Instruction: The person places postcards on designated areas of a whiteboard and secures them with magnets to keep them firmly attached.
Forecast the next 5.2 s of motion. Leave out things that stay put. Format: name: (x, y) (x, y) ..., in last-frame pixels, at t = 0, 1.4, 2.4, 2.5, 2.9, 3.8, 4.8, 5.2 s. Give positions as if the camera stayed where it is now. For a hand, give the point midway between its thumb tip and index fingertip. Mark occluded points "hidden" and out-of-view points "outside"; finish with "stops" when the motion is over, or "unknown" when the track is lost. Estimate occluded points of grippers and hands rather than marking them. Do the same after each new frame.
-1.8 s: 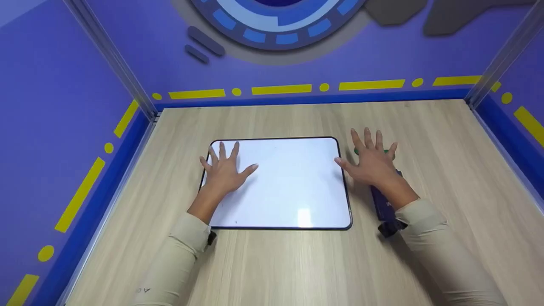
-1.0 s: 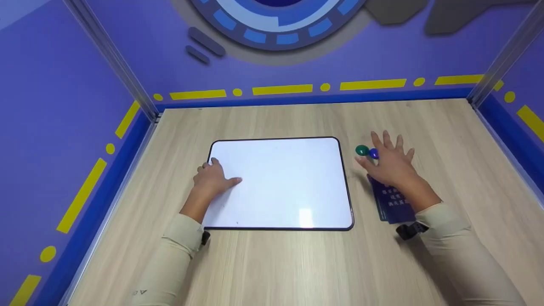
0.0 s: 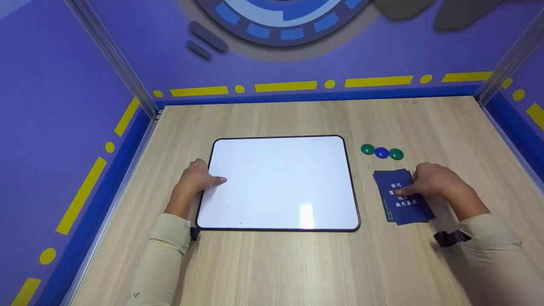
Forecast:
dark blue postcard: (403, 196) (405, 191) (361, 174) (356, 172) (336, 175) (328, 175) stops
right hand: (408, 193) (414, 185) (375, 170) (370, 169) (346, 173) (341, 172) stops

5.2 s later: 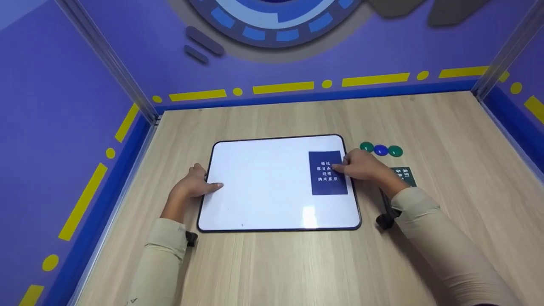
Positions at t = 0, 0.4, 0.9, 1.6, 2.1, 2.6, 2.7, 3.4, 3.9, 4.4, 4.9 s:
round green magnet: (395, 150) (395, 150) (395, 150) (395, 150) (395, 150) (395, 150) (396, 151) (400, 152) (398, 151) (376, 149) (337, 154)
right hand: (342, 172) (342, 171) (369, 158) (394, 156) (396, 154) (395, 156) (396, 156) (398, 157) (397, 153) (374, 154) (338, 158)

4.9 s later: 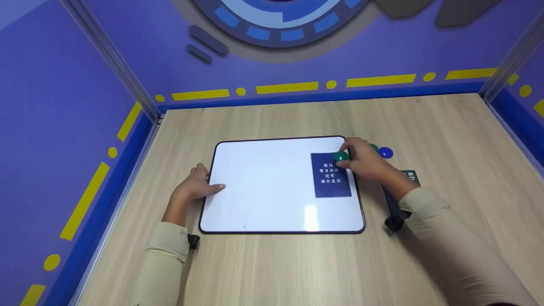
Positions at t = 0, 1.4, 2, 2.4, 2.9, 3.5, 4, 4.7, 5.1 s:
green postcard with vertical text: (408, 180) (408, 180) (408, 180) (408, 180) (408, 180) (408, 180) (408, 180) (402, 193) (402, 192)
round green magnet: (341, 156) (328, 157) stops
right hand: (342, 160) (329, 161) (327, 157) (327, 159) (328, 159) (382, 152) (406, 172) (407, 181) (404, 176)

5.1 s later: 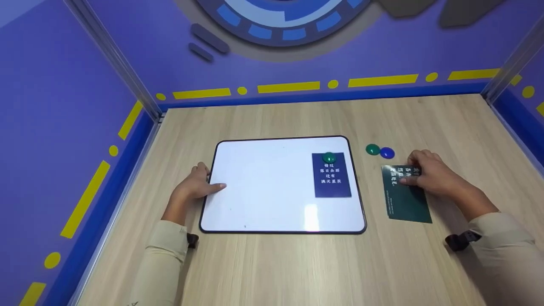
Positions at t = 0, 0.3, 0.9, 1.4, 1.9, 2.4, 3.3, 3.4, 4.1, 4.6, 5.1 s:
green postcard with vertical text: (405, 193) (405, 193) (397, 184) (339, 179) (296, 185) (292, 177) stops
right hand: (406, 176) (405, 174) (395, 160) (346, 158) (299, 166) (298, 161) (298, 161) (298, 161) (313, 156) (371, 156) (392, 160)

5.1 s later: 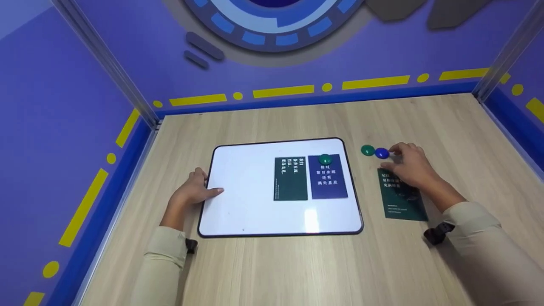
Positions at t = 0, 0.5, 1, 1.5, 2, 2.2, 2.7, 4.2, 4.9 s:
round blue magnet: (382, 153) (382, 153) (383, 152) (382, 152) (384, 150) (378, 150) (341, 153) (291, 162) (291, 162)
right hand: (387, 159) (385, 155) (384, 156) (384, 155) (385, 154) (378, 152) (345, 156) (292, 165) (291, 165)

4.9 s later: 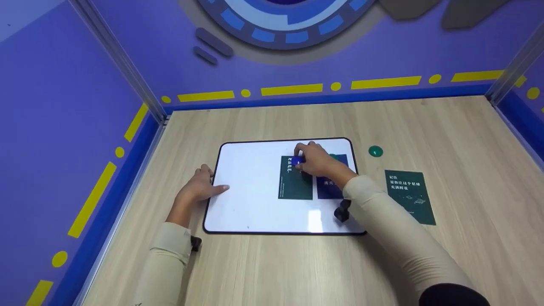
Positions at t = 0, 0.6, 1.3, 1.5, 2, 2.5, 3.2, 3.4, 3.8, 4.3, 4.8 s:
green postcard with planet drawing: (410, 196) (410, 196) (410, 196) (410, 196) (408, 196) (405, 197) (401, 195) (401, 196) (402, 194) (355, 181) (274, 190)
right hand: (298, 164) (299, 163) (365, 163) (385, 168) (404, 175) (411, 184) (411, 181) (412, 179) (411, 174) (366, 160) (279, 172)

